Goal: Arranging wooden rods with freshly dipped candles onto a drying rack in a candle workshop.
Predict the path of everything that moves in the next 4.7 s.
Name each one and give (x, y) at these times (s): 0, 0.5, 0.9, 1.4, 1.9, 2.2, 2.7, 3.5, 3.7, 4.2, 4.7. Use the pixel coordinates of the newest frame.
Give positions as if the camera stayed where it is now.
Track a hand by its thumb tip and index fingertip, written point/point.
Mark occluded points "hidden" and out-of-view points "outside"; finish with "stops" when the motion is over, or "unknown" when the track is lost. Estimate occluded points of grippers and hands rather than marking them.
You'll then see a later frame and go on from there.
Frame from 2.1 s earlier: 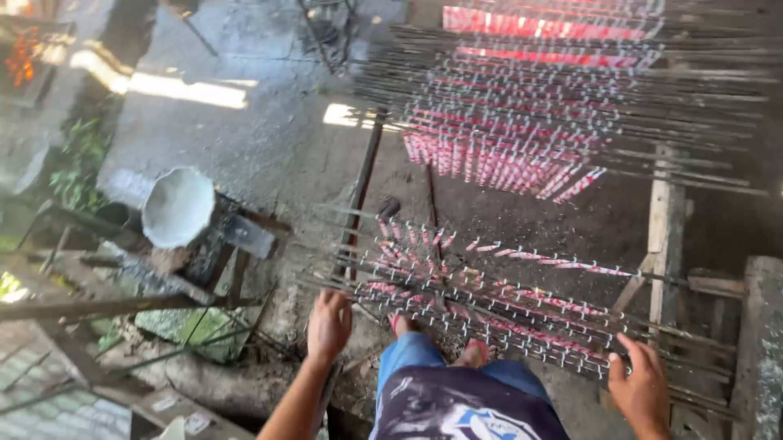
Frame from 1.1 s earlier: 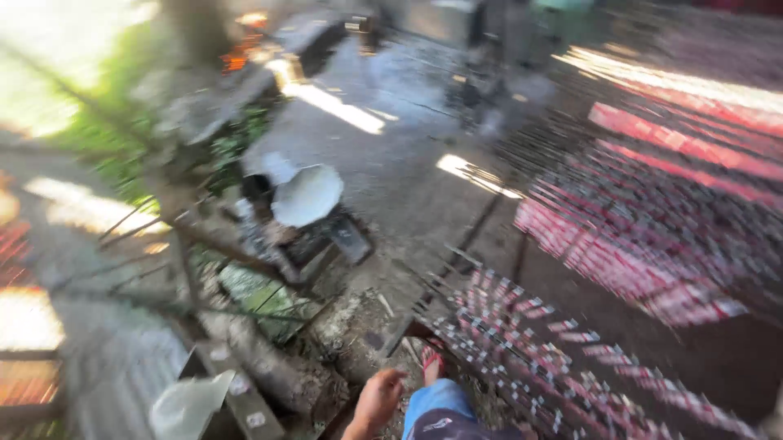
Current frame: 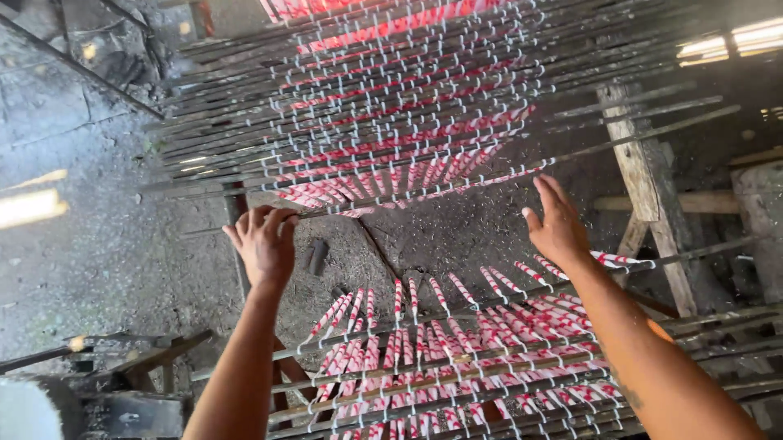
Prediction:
wooden rod with red-and-white candles: (447, 187) (452, 209) (449, 207) (452, 210) (454, 208) (459, 206) (458, 209) (462, 207) (460, 207) (465, 206) (467, 204)
left hand: (293, 220)/(289, 218) (284, 237)/(282, 231) stops
right hand: (529, 213)/(537, 181) (527, 230)/(524, 188) (571, 222)/(572, 184) (531, 242)/(521, 218) (508, 235)/(506, 203) (537, 231)/(537, 199) (504, 245)/(495, 218) (478, 238)/(477, 206) (488, 239)/(489, 208) (480, 252)/(474, 217) (469, 285)/(460, 262)

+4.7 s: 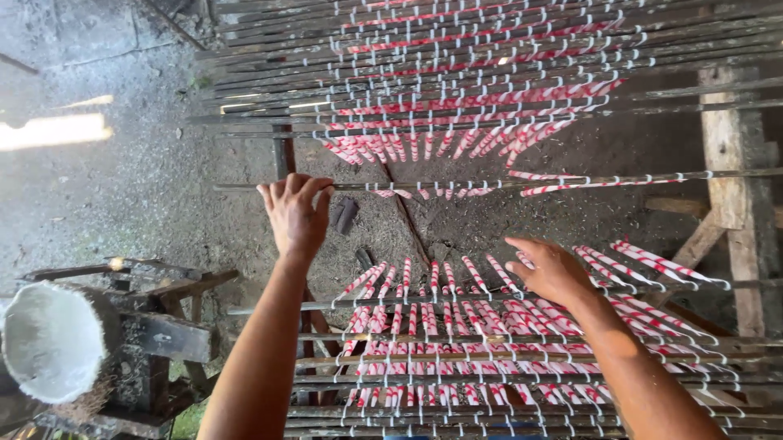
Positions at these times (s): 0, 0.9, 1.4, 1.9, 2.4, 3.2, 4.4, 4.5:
wooden rod with red-and-white candles: (520, 183) (485, 188) (489, 190) (498, 190) (495, 190) (492, 192) (508, 190) (508, 190)
left hand: (329, 191)/(329, 185) (317, 213)/(321, 189) stops
right hand: (514, 268)/(507, 243) (341, 235)/(335, 201) (391, 233)/(397, 198) (380, 237)/(385, 195) (383, 201)/(388, 201) (382, 217)/(386, 212) (490, 228)/(499, 191) (490, 227)/(495, 193)

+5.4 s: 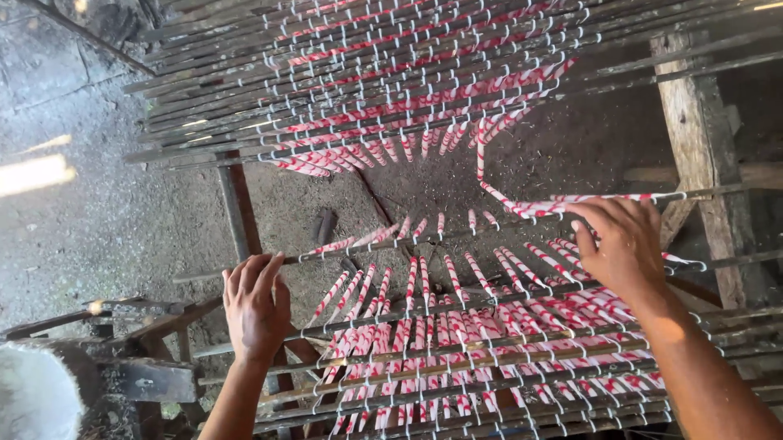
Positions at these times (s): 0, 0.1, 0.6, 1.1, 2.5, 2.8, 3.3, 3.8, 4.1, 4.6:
wooden rod with red-and-white candles: (483, 229) (480, 237) (474, 260) stops
wooden rod with red-and-white candles: (422, 127) (422, 127) (422, 127) (414, 126) (455, 151) (458, 152) (462, 149) (453, 152) (449, 150) (461, 150)
left hand: (279, 279)/(283, 258) (282, 288)/(287, 267) (349, 233)/(348, 213) (253, 168)/(239, 146) (260, 190)/(256, 182) stops
right hand: (579, 226)/(567, 206) (582, 233)/(572, 213) (524, 204)/(517, 183) (528, 157)/(520, 126) (507, 186)/(496, 153) (483, 179)/(485, 147) (547, 165)/(558, 136) (446, 196)/(434, 163) (456, 182)/(454, 142) (489, 179)/(492, 148)

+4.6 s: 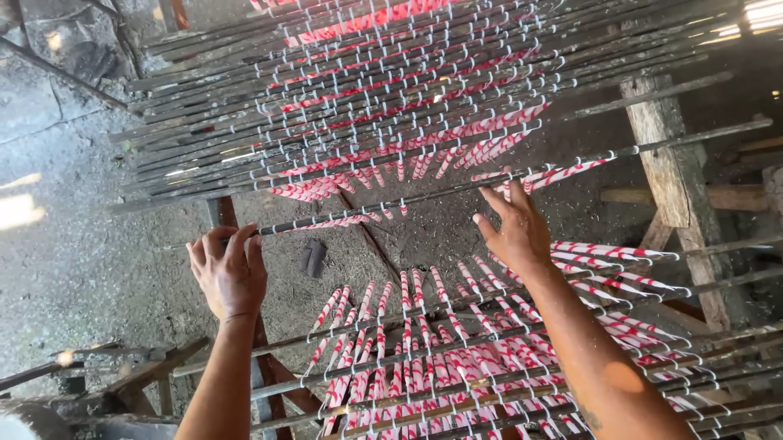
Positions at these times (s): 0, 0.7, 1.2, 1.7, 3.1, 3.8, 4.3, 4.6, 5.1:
wooden rod with red-and-white candles: (453, 189) (444, 189) (447, 190) (435, 190) (439, 190) (435, 191) (437, 190) (447, 190) (468, 246)
left hand: (258, 239)/(253, 229) (256, 237)/(250, 229) (257, 236)/(252, 228) (259, 233)/(252, 226) (269, 249)/(272, 222) (270, 249)/(275, 219) (274, 244)/(264, 210) (271, 252)/(280, 223) (269, 322)/(291, 289)
right hand: (482, 219)/(484, 189) (382, 249)/(376, 211) (442, 233)/(447, 193) (349, 261)/(337, 221) (330, 256)/(326, 222) (300, 267)/(283, 227) (328, 262)/(317, 232) (523, 215)/(527, 166) (542, 280)/(543, 224)

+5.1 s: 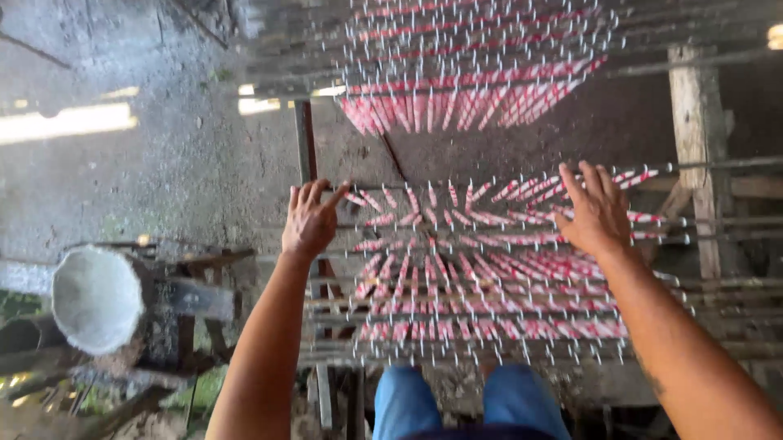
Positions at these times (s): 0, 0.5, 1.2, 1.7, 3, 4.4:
wooden rod with red-and-white candles: (502, 280) (502, 280) (502, 280) (502, 280) (573, 298) hidden
left hand: (325, 207)/(347, 183) (336, 413)/(335, 395) (350, 430)/(350, 409) outside outside/(465, 423) outside
right hand: (554, 215)/(565, 165) (679, 350)/(680, 320) (679, 429)/(671, 416) outside (719, 305)/(715, 288) unknown

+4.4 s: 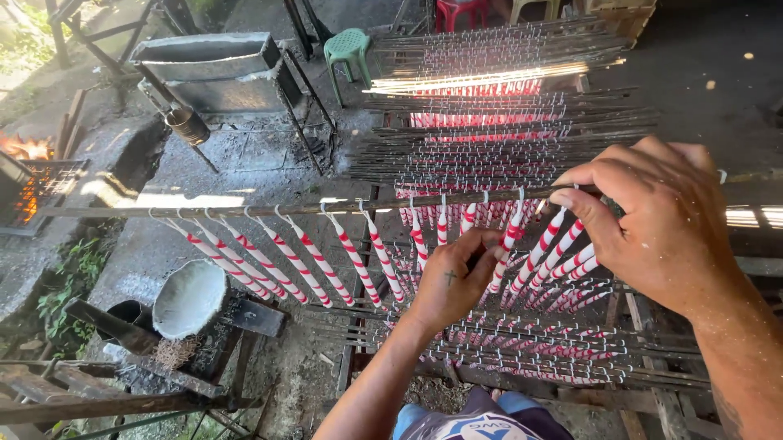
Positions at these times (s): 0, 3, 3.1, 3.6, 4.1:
wooden rod with red-and-white candles: (497, 288) (497, 288) (497, 288) (487, 285) (488, 314)
wooden rod with red-and-white candles: (428, 200) (499, 276) (494, 277) (487, 300) (487, 320)
left hand: (500, 252)/(502, 241) outside (366, 430)/(348, 402) (398, 279)/(395, 281) (396, 301)/(394, 303)
right hand: (555, 195)/(564, 190) (559, 262)/(556, 256) (560, 274)/(556, 269) (573, 311)/(571, 309) (575, 322)/(575, 319)

